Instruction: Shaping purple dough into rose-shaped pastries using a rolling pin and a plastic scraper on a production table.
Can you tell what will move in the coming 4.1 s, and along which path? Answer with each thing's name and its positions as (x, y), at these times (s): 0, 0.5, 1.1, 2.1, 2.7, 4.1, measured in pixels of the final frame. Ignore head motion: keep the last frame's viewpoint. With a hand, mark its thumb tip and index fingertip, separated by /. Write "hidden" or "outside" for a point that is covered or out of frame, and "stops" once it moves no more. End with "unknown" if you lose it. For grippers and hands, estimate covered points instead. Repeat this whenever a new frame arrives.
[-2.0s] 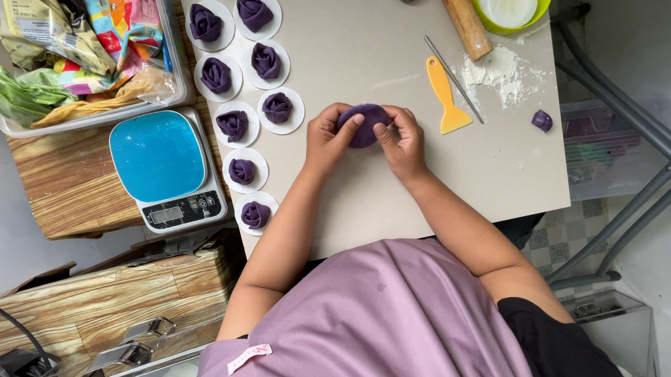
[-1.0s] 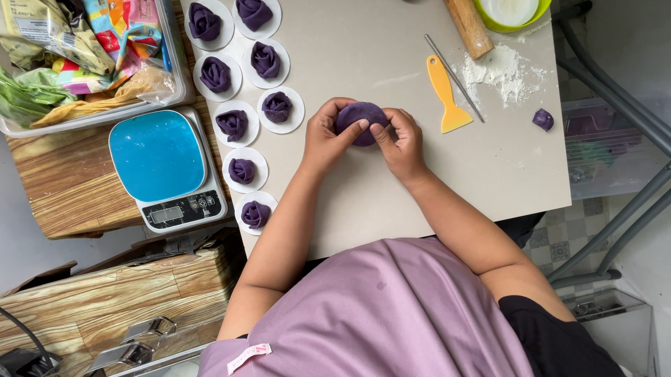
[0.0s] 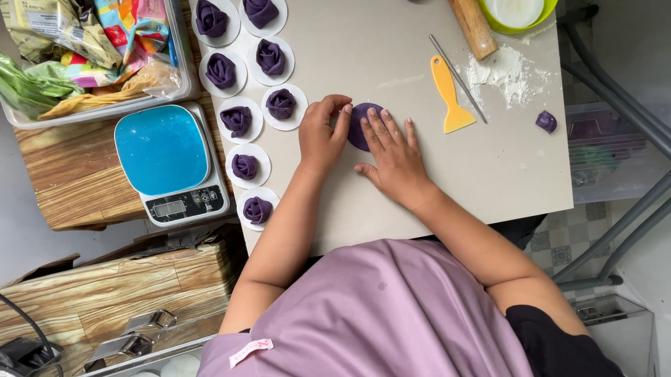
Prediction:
wooden rolling pin: (468, 15) (468, 15) outside (401, 153) (396, 152) (386, 119)
left hand: (348, 106)/(349, 103) (402, 151)/(391, 108) (414, 164)/(392, 109) (358, 127)/(330, 102) (359, 131)/(331, 98) (356, 80)/(316, 41)
right hand: (351, 167)/(364, 121) (452, 56)/(464, 33) (459, 30)/outside (396, 158)/(404, 111) (398, 141)/(407, 100) (376, 77)/(383, 40)

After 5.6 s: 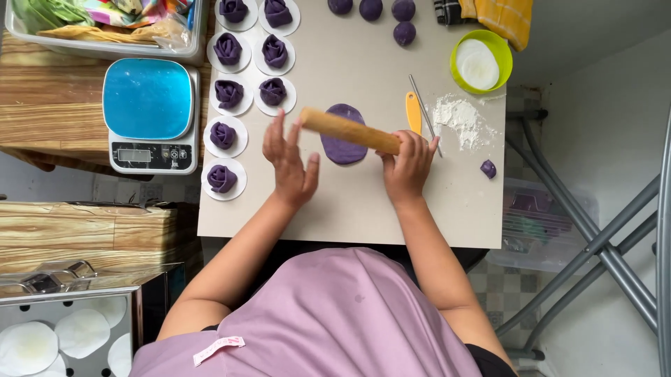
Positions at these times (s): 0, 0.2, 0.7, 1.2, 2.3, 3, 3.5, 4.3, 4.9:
wooden rolling pin: (359, 133) (415, 114) (444, 108) (441, 104) (358, 146) (355, 150) (353, 123) (356, 160) (355, 125)
left hand: (318, 155)/(299, 119) (328, 124)/(316, 92) (345, 116)/(341, 112) (320, 132)/(311, 97) (323, 112)/(310, 81) (327, 123)/(313, 87) (329, 72)/(307, 31) (329, 155)/(314, 119) (336, 81)/(311, 39)
right hand: (375, 148)/(394, 136) (412, 142)/(432, 128) (428, 140)/(444, 124) (427, 138)/(441, 124) (359, 155)/(371, 132) (357, 169)/(375, 134) (369, 106)/(373, 84) (360, 188)/(374, 156) (369, 111)/(376, 87)

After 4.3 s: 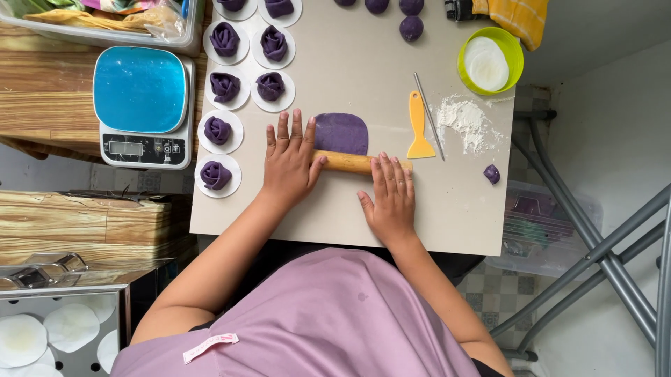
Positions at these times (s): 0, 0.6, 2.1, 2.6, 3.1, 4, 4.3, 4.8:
wooden rolling pin: (354, 163) (355, 127) (353, 128) (356, 163) (354, 133) (356, 152) (354, 156) (349, 119)
left hand: (327, 157)/(313, 119) (337, 81)/(312, 35) (343, 87)/(313, 44) (342, 158)/(323, 118) (356, 103)/(322, 49) (347, 148)/(322, 103) (343, 160)/(322, 116) (342, 92)/(312, 49)
right hand: (358, 192)/(373, 161) (370, 112)/(379, 87) (363, 109)/(377, 89) (359, 182)/(374, 150) (361, 119)/(376, 92) (360, 153)/(378, 120) (359, 165)/(379, 131) (360, 95)/(378, 64)

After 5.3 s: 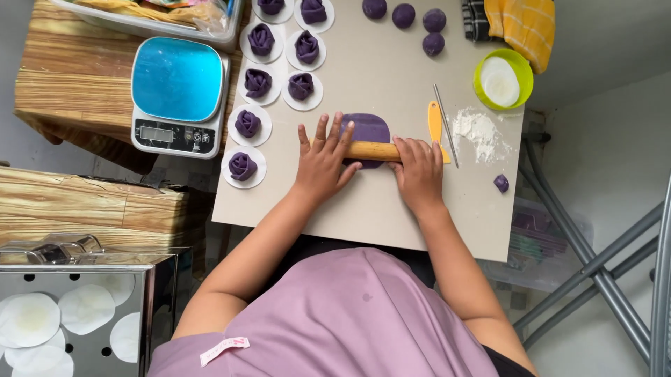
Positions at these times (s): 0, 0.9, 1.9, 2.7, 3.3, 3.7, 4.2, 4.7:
wooden rolling pin: (380, 152) (455, 40) (458, 51) stops
right hand: (389, 163)/(396, 137) (456, 79)/(473, 58) (362, 136)/(368, 112) (360, 137)/(365, 110) unknown

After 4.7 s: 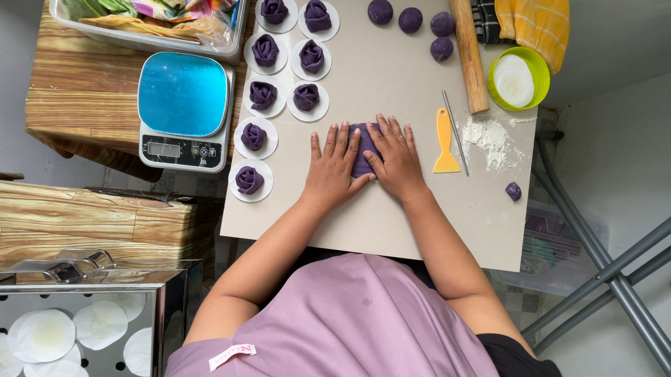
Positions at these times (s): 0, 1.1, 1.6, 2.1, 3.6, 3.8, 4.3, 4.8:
right hand: (364, 152)/(367, 124) (385, 138)/(390, 112) (381, 139)/(388, 112) stops

